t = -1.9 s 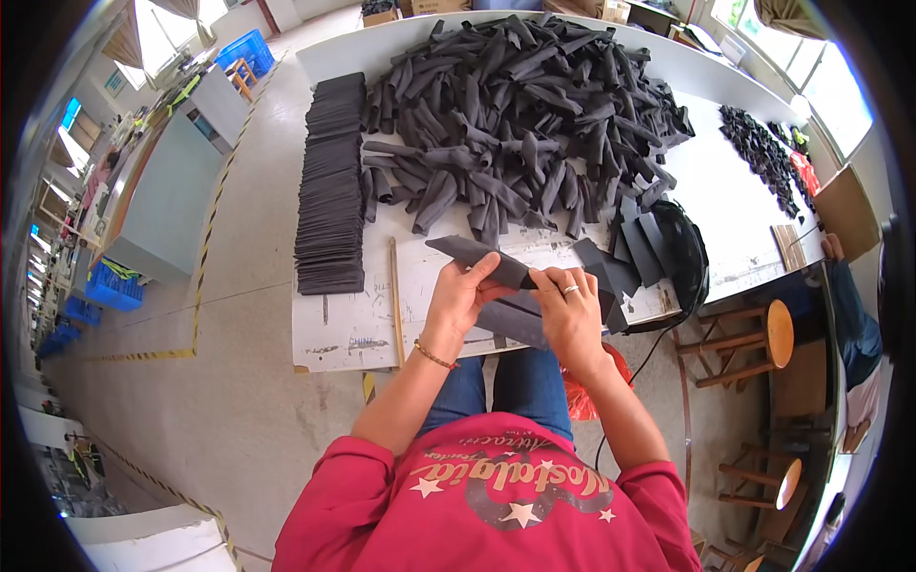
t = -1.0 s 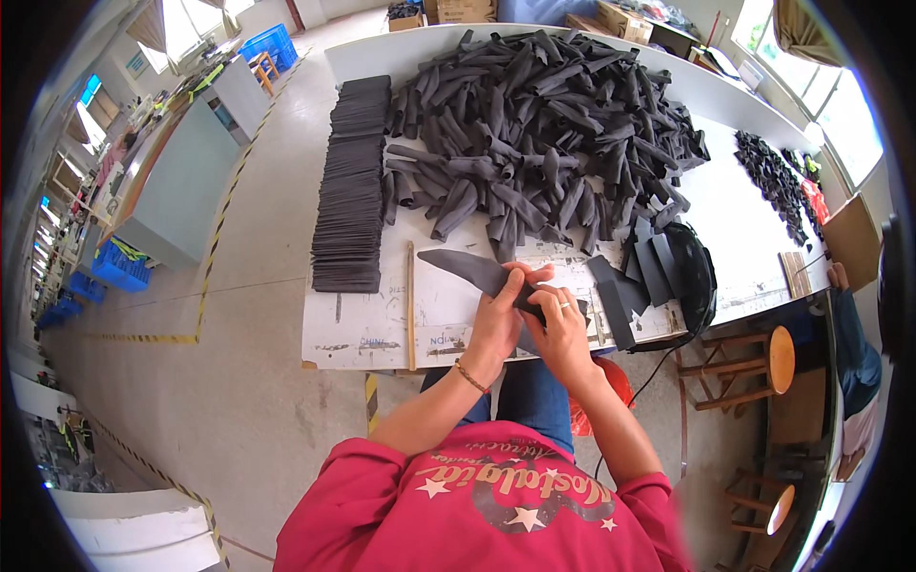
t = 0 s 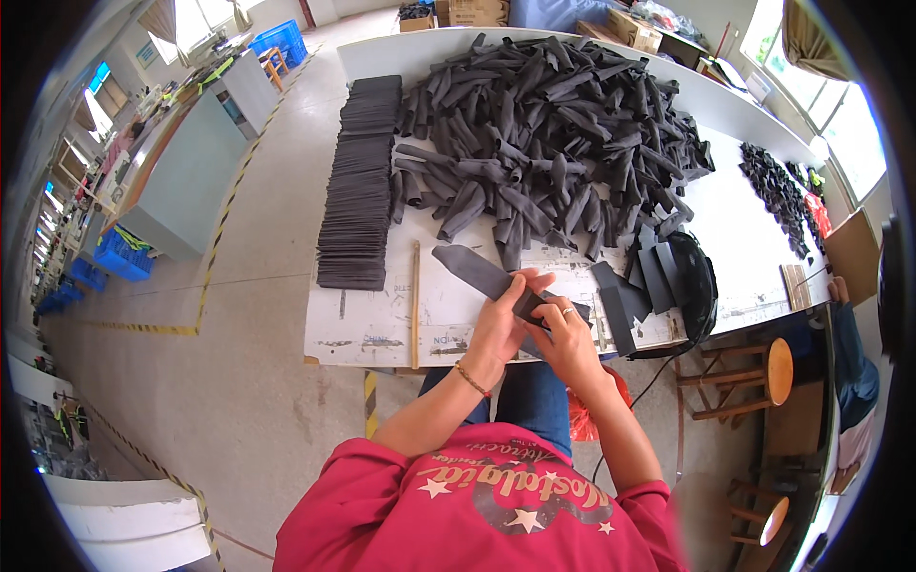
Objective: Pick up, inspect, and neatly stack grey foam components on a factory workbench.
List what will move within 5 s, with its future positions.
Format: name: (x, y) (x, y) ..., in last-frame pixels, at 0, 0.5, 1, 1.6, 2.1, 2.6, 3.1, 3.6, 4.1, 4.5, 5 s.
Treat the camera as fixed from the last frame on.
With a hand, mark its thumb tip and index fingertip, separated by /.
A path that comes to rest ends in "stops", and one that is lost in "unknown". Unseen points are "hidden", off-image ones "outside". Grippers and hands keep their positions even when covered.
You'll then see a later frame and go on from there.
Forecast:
grey fabric sleeve: (490, 279) (491, 277) (486, 277) (483, 276) (485, 274) (493, 279) (520, 283) (523, 290) (519, 295) (551, 311) (541, 312)
left hand: (516, 275)/(533, 272) (502, 262)/(520, 255) (508, 267)/(525, 260) (505, 266)/(523, 260) (497, 259)/(517, 251) (495, 262)/(517, 253) (492, 271)/(496, 276) (485, 277)/(489, 282) (475, 280)/(479, 282) (475, 269)/(474, 268) (458, 212)/(452, 212)
right hand: (534, 327)/(542, 312) (537, 322)/(544, 315) (536, 320)/(541, 312) (534, 315)/(537, 310) (525, 302)/(529, 304) (534, 294)/(529, 298) (543, 321)/(547, 306) (559, 305)/(555, 304) (556, 304)/(552, 306) (581, 323)/(580, 326) (608, 320)/(623, 315)

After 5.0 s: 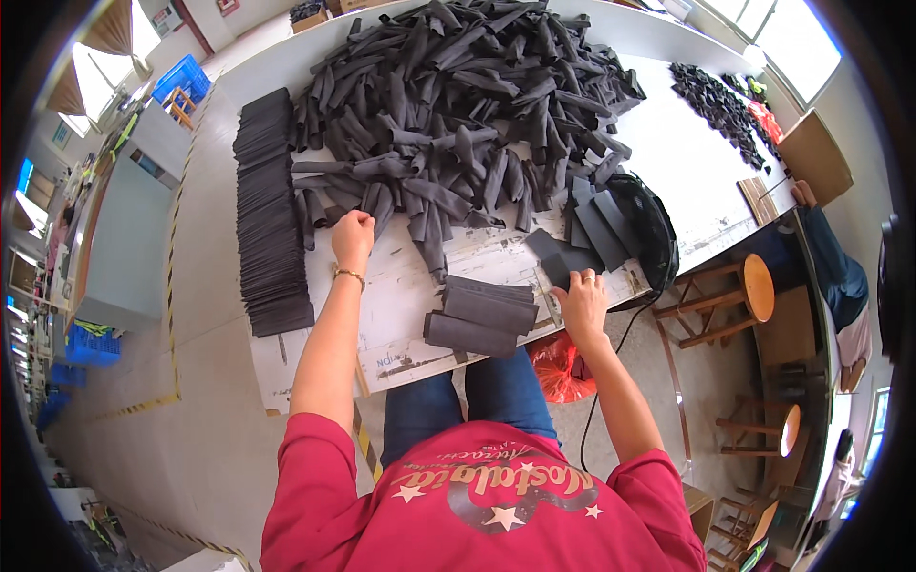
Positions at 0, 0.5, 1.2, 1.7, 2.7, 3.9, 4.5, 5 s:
grey fabric sleeve: (376, 209) (379, 235) (391, 264) (404, 274) (410, 281) (400, 295) stops
flat black insert strip: (558, 272) (560, 270) (491, 302) (466, 311) (468, 314) (476, 328) (464, 330) hidden
left hand: (371, 216)/(366, 216) (381, 239)/(381, 242) (399, 263)/(404, 261) (407, 270)/(417, 265) (418, 279)/(420, 267) (411, 282)/(428, 271) (415, 282)/(435, 270) (396, 277)/(417, 259)
right hand: (559, 288)/(574, 279) (569, 289)/(572, 286) (500, 318)/(513, 305) (482, 325)/(471, 305) (495, 315)/(480, 296) (464, 336)/(468, 314) (468, 332)/(468, 322) (460, 331)/(463, 322)

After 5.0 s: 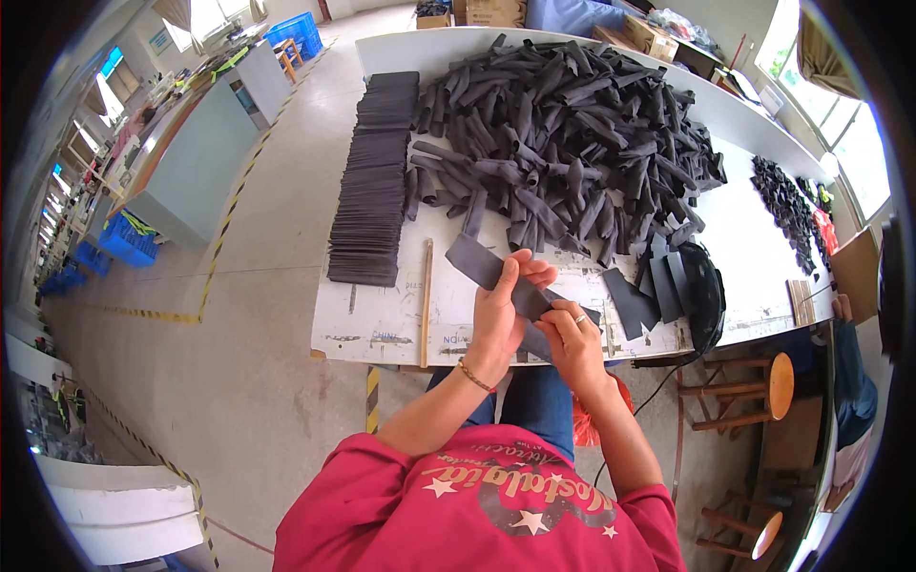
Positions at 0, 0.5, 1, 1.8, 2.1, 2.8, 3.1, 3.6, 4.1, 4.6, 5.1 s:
grey fabric sleeve: (498, 277) (497, 280) (494, 280) (500, 280) (529, 278) (530, 286) (563, 303) (567, 313) stops
grey fabric sleeve: (474, 214) (474, 214) (474, 214) (474, 214) (474, 214) (474, 214) (474, 214) (474, 214) (482, 224) (485, 247) (547, 268)
left hand: (508, 259)/(527, 252) (515, 267)/(533, 261) (516, 270)/(533, 262) (503, 264)/(527, 256) (492, 261)/(510, 250) (509, 281)/(513, 281) (491, 257)/(492, 254) (454, 218)/(450, 220) (470, 223)/(465, 224) (475, 246)/(472, 243) (539, 266)/(546, 261)
right hand: (540, 326)/(548, 317) (542, 320)/(547, 315) (541, 320)/(544, 314) (546, 295)/(536, 304) (556, 311)/(566, 306) (564, 304)/(558, 306) (597, 312)/(591, 315) (625, 316)/(633, 312) (617, 317)/(622, 313) (619, 316)/(621, 315) (634, 309)/(636, 309)

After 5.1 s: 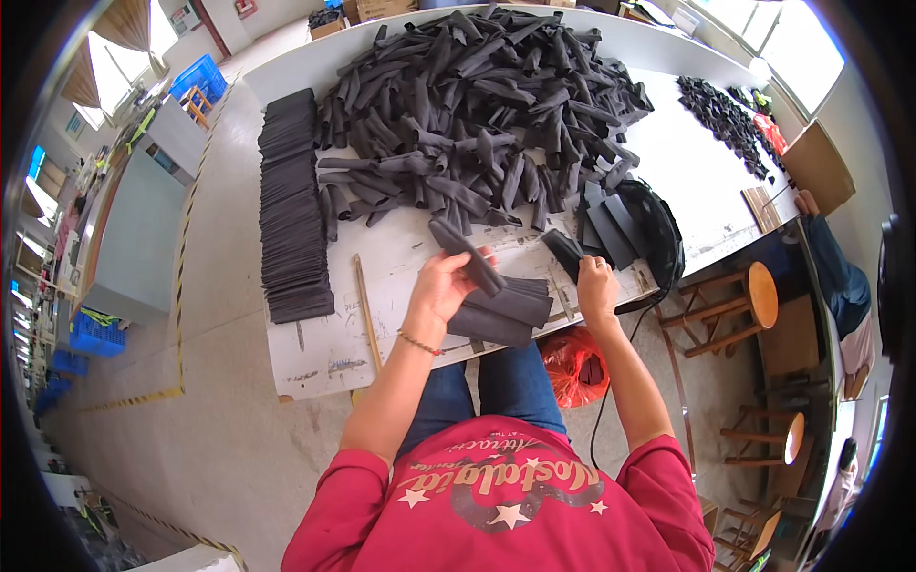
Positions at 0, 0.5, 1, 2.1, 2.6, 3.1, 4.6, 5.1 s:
grey fabric sleeve: (467, 256) (542, 243) (546, 231) (438, 267) (424, 265) (427, 263) (409, 284) (416, 286)
flat black insert strip: (565, 255) (572, 255) (579, 255) (513, 279) (510, 292) (490, 293) (492, 305) hidden
left hand: (465, 252)/(472, 244) (555, 232)/(550, 247) (554, 238)/(550, 243) (440, 246)/(449, 240) (436, 259)/(437, 247) (434, 252)/(438, 251) (445, 264)/(459, 263) (460, 269)/(475, 269)
right hand: (582, 263)/(585, 263) (582, 265)/(585, 264) (602, 258)/(603, 255) (520, 267)/(521, 259) (514, 309)/(527, 282) (505, 304)/(503, 283) (481, 316)/(486, 301) (482, 314)/(486, 305)

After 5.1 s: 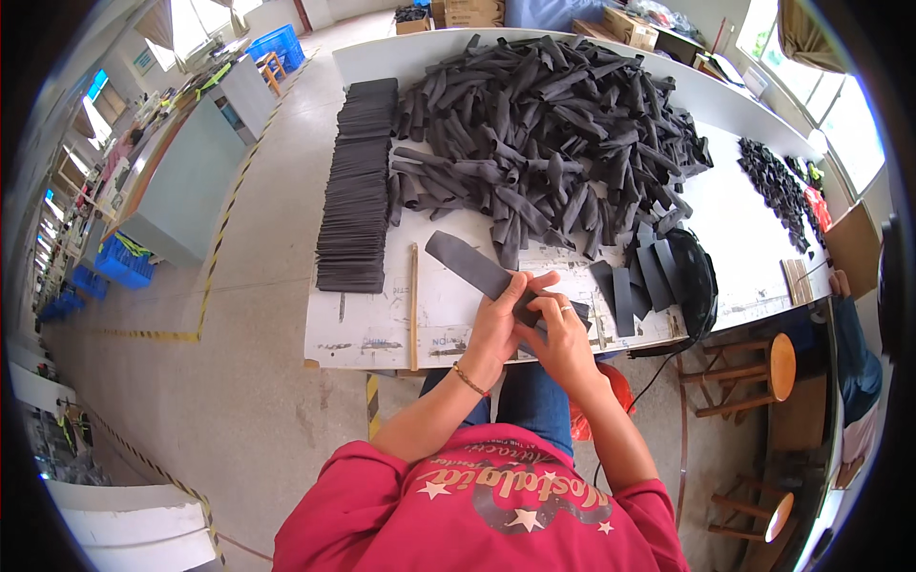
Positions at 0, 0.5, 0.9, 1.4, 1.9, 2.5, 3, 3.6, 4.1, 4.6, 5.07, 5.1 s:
grey fabric sleeve: (484, 275) (486, 275) (478, 275) (473, 274) (469, 272) (475, 275) (487, 280) (493, 273) (507, 282) (549, 311) (562, 302) (562, 302)
left hand: (518, 274)/(530, 278) (492, 250)/(511, 244) (495, 254)/(515, 248) (495, 254)/(513, 248) (497, 255)/(515, 248) (473, 251)/(501, 241) (476, 257)/(502, 249) (474, 253)/(503, 247) (481, 271)/(485, 272) (482, 277)/(482, 276) (435, 213)/(435, 212) (427, 208)/(427, 206)
right hand: (528, 321)/(535, 312) (542, 315)/(547, 309) (540, 310)/(542, 306) (536, 310)/(539, 305) (534, 310)/(539, 304) (520, 304)/(526, 307) (532, 292)/(526, 303) (531, 315)/(532, 310) (559, 302)/(555, 291) (580, 316)/(580, 315) (617, 309)/(620, 308) (620, 309)/(622, 308)

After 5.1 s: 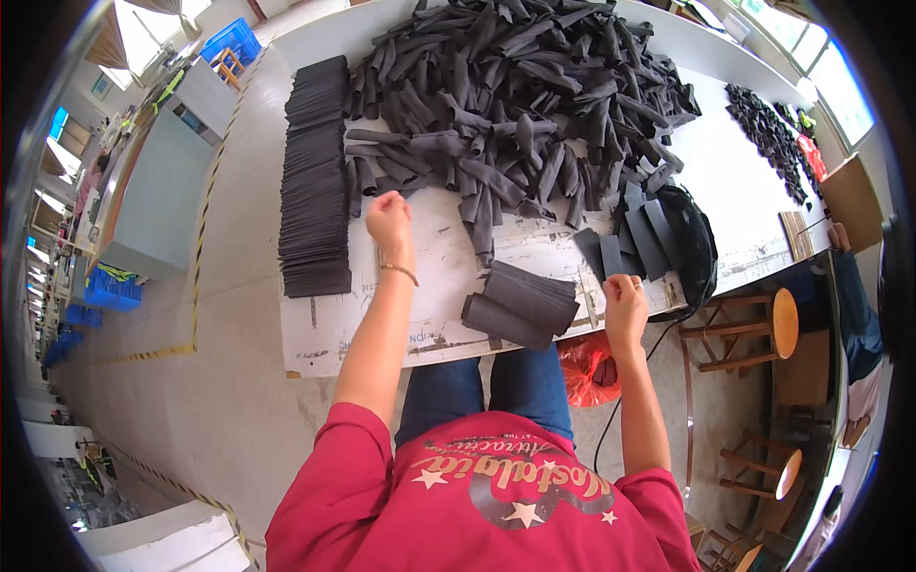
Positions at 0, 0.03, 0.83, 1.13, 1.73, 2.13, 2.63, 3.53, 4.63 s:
grey fabric sleeve: (365, 176) (365, 176) (364, 173) (394, 203) (460, 255) (441, 262) (438, 263) (449, 263) (430, 282)
flat black insert strip: (613, 260) (613, 260) (600, 263) (627, 244) (506, 279) (502, 281) (508, 287) (508, 290) (523, 306)
left hand: (400, 196)/(400, 194) (392, 191)/(391, 189) (355, 177)/(355, 181) (398, 213)/(403, 206) (480, 277)/(484, 254) (464, 272)/(470, 257) (449, 255)/(460, 248) (460, 255)/(469, 250) (467, 261)/(483, 252)
right hand: (610, 284)/(612, 282) (612, 283)/(614, 281) (610, 270)/(617, 268) (630, 262)/(634, 256) (517, 307)/(515, 296) (519, 308)/(523, 288) (508, 325)/(524, 286) (514, 318)/(520, 292) (498, 324)/(507, 296)

